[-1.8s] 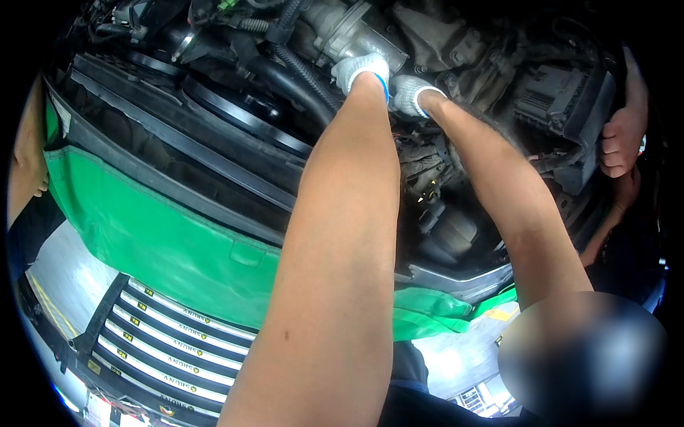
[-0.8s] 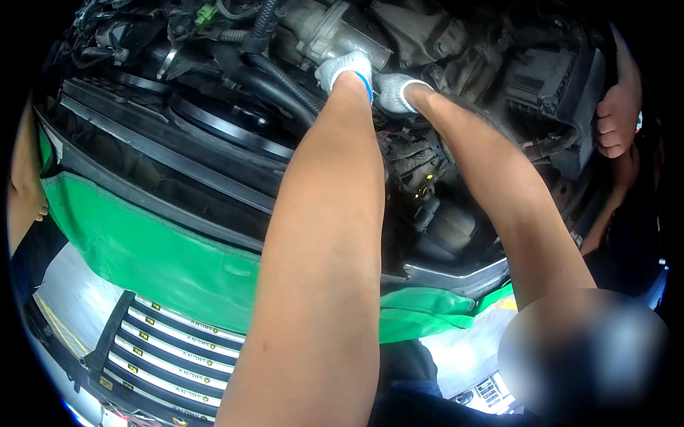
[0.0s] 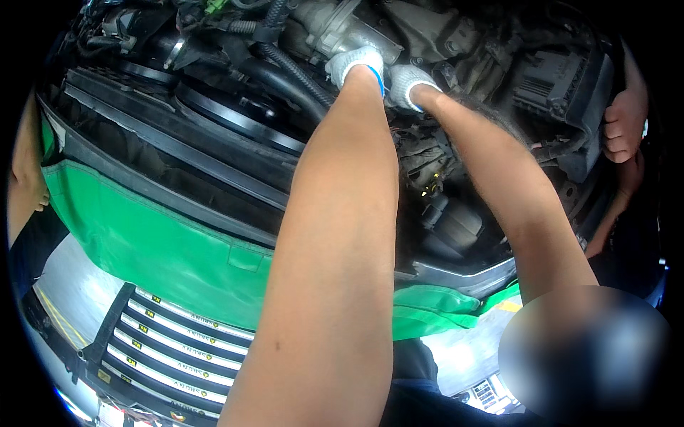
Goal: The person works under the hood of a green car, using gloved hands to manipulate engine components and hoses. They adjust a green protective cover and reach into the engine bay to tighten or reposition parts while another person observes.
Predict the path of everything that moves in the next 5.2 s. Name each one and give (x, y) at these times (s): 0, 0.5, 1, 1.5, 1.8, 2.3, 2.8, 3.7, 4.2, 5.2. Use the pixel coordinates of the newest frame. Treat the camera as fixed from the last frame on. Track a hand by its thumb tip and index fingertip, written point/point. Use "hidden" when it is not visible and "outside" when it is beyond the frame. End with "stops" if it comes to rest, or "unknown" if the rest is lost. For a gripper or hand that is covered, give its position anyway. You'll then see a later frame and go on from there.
left hand: (373, 58)/(339, 68) (363, 58)/(356, 67) (372, 61)/(336, 69) (360, 61)/(359, 67) (370, 60)/(354, 65) (367, 59)/(350, 67) (375, 62)/(355, 68) (376, 64)/(358, 64) (376, 59)/(341, 68) (353, 42)/(355, 50)
right hand: (390, 93)/(396, 84) (390, 96)/(392, 86) (388, 101)/(390, 86) (389, 101)/(394, 86) (399, 97)/(395, 92) (389, 95)/(390, 87) (393, 101)/(394, 85) (399, 97)/(396, 91) (394, 94)/(389, 87) (455, 133)/(468, 132)

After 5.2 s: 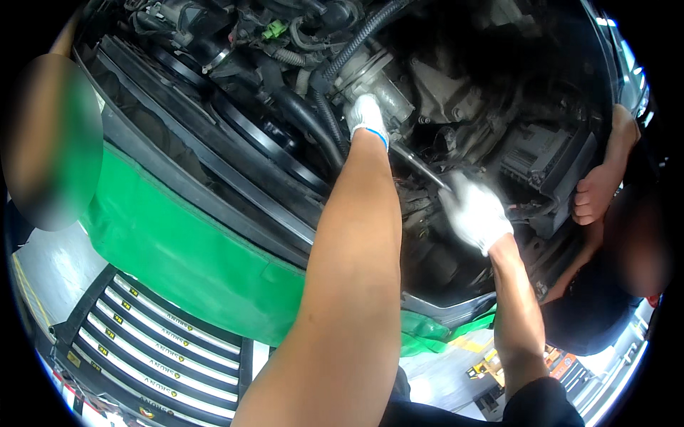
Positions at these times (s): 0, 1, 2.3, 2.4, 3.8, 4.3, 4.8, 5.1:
long metal socket wrench: (423, 169) (420, 162) hidden hidden hidden (418, 102) (415, 85) (415, 85)
left hand: (370, 90)/(368, 96) (381, 102)/(369, 111) (237, 156)/(216, 161) (237, 155)/(215, 160) (231, 146)/(219, 143) (225, 152)/(224, 140) (230, 167)/(234, 142) (222, 162)/(228, 139)
right hand: (446, 191)/(456, 191) (438, 177)/(446, 176) (414, 144)/(415, 141) (414, 144)/(416, 141) (397, 143)/(396, 135) (405, 135)/(407, 131) (403, 113)/(403, 113) (398, 112)/(396, 112)

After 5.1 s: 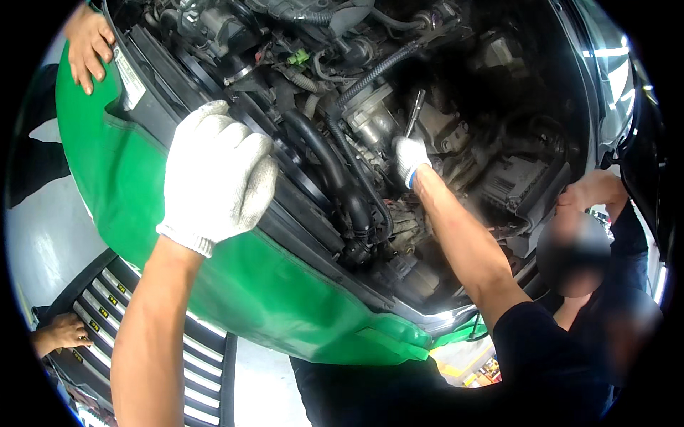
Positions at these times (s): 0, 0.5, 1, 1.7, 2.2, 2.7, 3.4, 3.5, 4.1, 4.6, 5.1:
long metal socket wrench: (413, 117) (407, 126) (385, 159) (378, 148) (373, 141) (381, 145) hidden hidden hidden hidden (397, 142)
left hand: (255, 166)/(264, 147) (251, 159)/(262, 146) (262, 150)/(263, 142) (265, 147)/(254, 139) (251, 127)/(248, 103) (254, 129)/(249, 111) (191, 249)/(201, 244) (190, 254)/(205, 251) (183, 233)/(188, 228) (240, 154)/(233, 148) (264, 137)/(258, 122)
right hand: (395, 141)/(393, 141) (397, 150)/(397, 149) (393, 168)/(397, 163) (384, 170)/(390, 165) (397, 160)/(401, 154) (388, 154)/(388, 151) (390, 164)/(392, 158) (392, 165)/(393, 159) (394, 168)/(395, 162) (394, 161)/(395, 154) (395, 160)/(398, 155)

